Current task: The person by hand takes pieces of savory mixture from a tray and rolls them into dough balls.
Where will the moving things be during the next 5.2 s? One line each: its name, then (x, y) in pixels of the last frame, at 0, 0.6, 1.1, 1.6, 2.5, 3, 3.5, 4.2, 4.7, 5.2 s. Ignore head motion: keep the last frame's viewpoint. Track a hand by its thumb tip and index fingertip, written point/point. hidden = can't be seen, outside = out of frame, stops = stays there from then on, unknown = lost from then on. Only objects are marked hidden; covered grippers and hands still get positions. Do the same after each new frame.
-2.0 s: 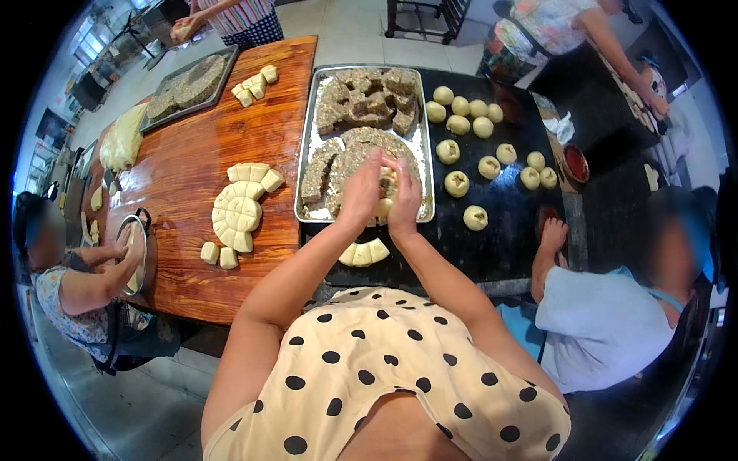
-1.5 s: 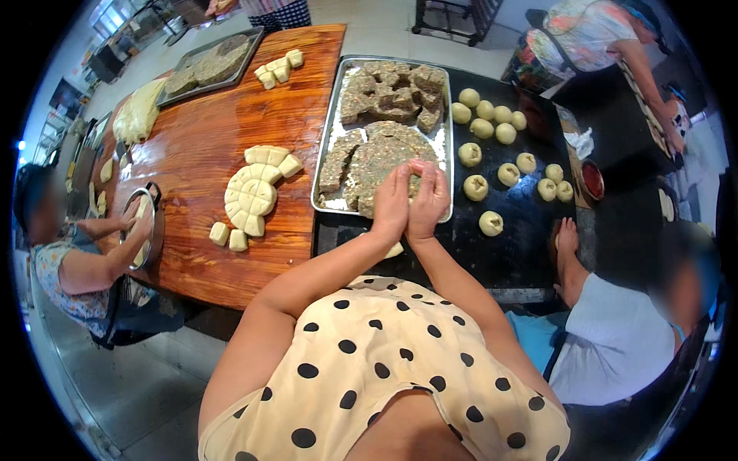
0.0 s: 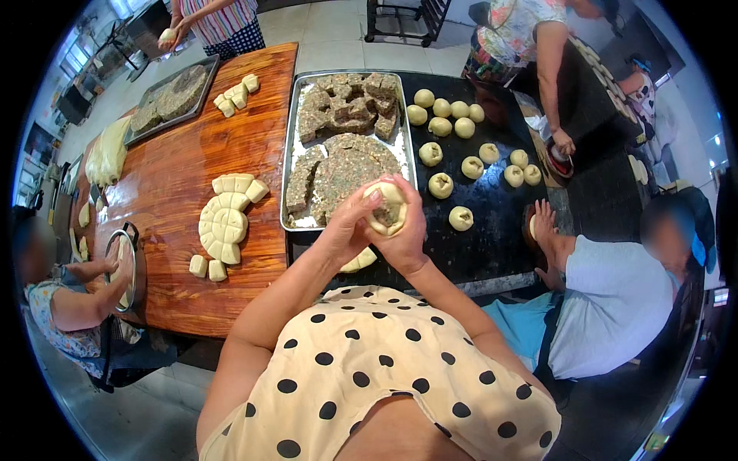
filled dough ball: (385, 209) (381, 217) (384, 212) (379, 208) (377, 221) (368, 225) (360, 216) (387, 245) (430, 233) (435, 232)
pale dough piece: (366, 256) (366, 256) (366, 256) (366, 256) hidden hidden hidden hidden hidden (353, 267)
left hand: (381, 194)/(388, 179) (380, 202)/(385, 186) (384, 196)/(387, 189) (352, 159)/(367, 146) (356, 177)/(391, 173) (356, 177)/(392, 188) (350, 192)/(368, 195) (385, 223)/(396, 224) (376, 255)/(374, 250) (344, 280)/(348, 251)
right hand: (358, 222)/(397, 173) (362, 233)/(376, 185) (370, 220)/(372, 180) (359, 212)/(379, 167) (354, 206)/(360, 192) (353, 216)/(353, 198) (355, 208)/(366, 176) (391, 223)/(388, 222) (441, 222)/(435, 221) (367, 269)/(355, 248)

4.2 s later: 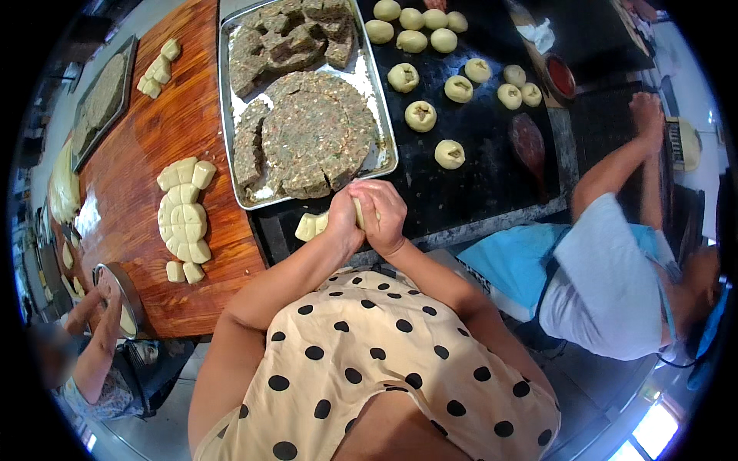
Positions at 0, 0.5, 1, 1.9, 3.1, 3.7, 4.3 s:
filled dough ball: (362, 212) (414, 184) (419, 176) stops
pale dough piece: hidden hidden (331, 228) (386, 231) (394, 224) (380, 229) (383, 223)
left hand: (356, 178)/(370, 178) (353, 217)/(350, 208) (325, 244)/(321, 213) (332, 239)/(336, 214) (329, 240)/(334, 221) (363, 270)/(372, 253) (359, 266)/(362, 246)
right hand: (361, 192)/(357, 191) (425, 170)/(418, 168) (346, 229)/(328, 211) (376, 203)/(389, 187) (348, 207)/(365, 184) (368, 211)/(374, 186) (375, 214)/(384, 189)

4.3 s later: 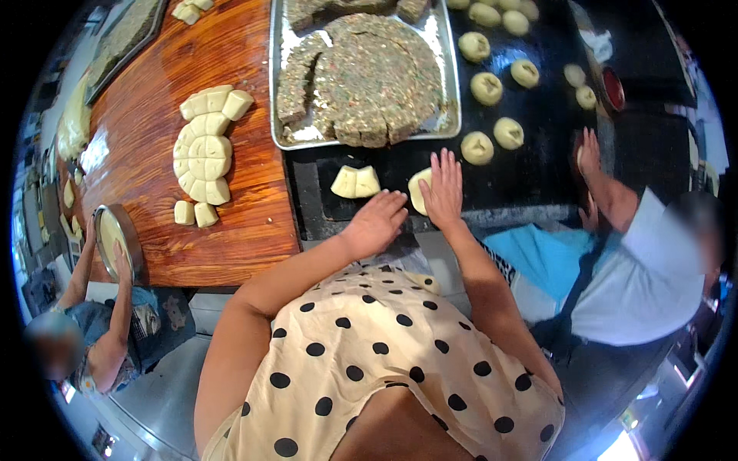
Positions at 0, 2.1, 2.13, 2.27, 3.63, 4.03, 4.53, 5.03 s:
pale dough piece: (427, 191) (267, 220) (267, 219) (268, 209) (359, 151) (372, 138) (381, 147) (388, 145)
chunk of savory filling: (291, 113) (310, 106) (311, 106) (314, 109) (363, 148) (370, 140) (382, 148) (391, 150)
left hand: (396, 232)/(405, 211) (247, 219)/(258, 203) (247, 217)/(258, 201) (249, 208)/(261, 192) (343, 136)/(356, 122) (368, 132)/(367, 117) (382, 135)/(375, 114) (399, 129)/(399, 118)
right hand: (422, 180)/(435, 155) (299, 117)/(329, 94) (299, 117)/(329, 94) (300, 120)/(330, 97) (397, 139)/(396, 109) (386, 120)/(388, 99) (391, 121)/(381, 112) (410, 116)/(392, 106)

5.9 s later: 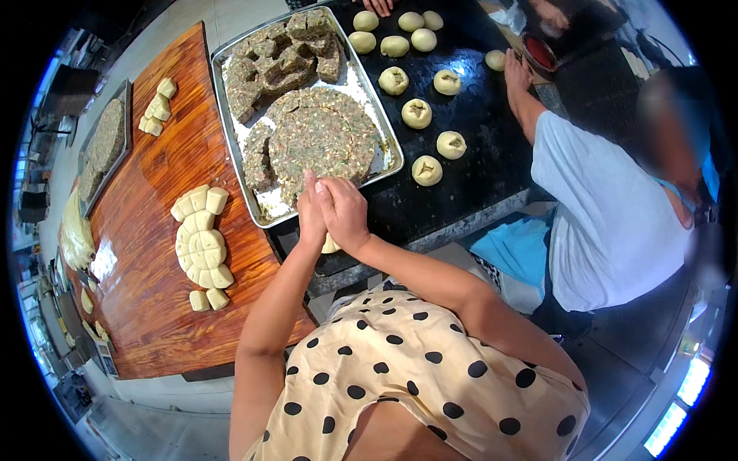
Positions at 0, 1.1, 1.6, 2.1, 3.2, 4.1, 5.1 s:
pale dough piece: hidden (328, 197) (313, 188) (320, 192) (341, 215) (308, 205) (352, 238)
left hand: (308, 171)/(332, 196) (301, 158)/(320, 161) (299, 164)/(314, 163) (305, 173)/(317, 163) (329, 192)/(337, 171) (267, 186)/(300, 159) (330, 204)/(368, 202)
right hand: (319, 183)/(320, 186) (328, 157)/(313, 161) (321, 164)/(304, 155) (321, 168)/(308, 164) (321, 216)/(311, 179) (277, 213)/(288, 198) (351, 221)/(344, 217)

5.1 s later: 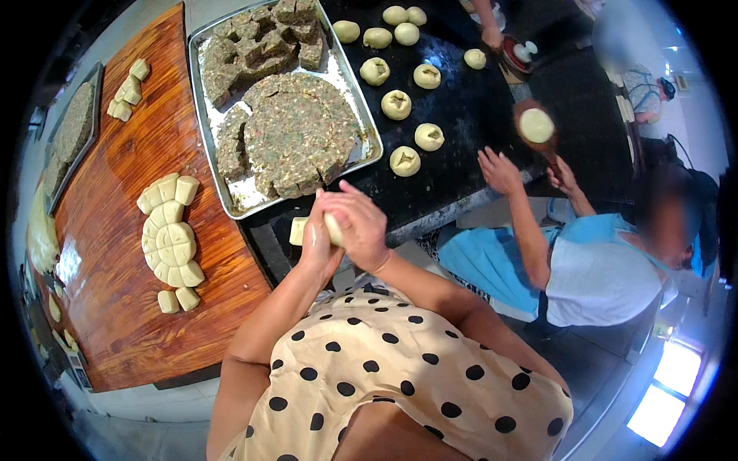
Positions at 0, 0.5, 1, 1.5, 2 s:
filled dough ball: (405, 161) (404, 165) (393, 207) (260, 398) (202, 441)
pale dough piece: (336, 227) (441, 248) (432, 241) (291, 391) (218, 436)
left hand: (311, 192)/(348, 191) (400, 184)/(409, 148) (402, 222)/(377, 194) (275, 394)/(240, 382) (197, 438)/(195, 428)
right hand: (338, 209)/(329, 205) (455, 218)/(438, 219) (430, 215)/(417, 207) (260, 393)/(249, 374) (207, 443)/(192, 428)

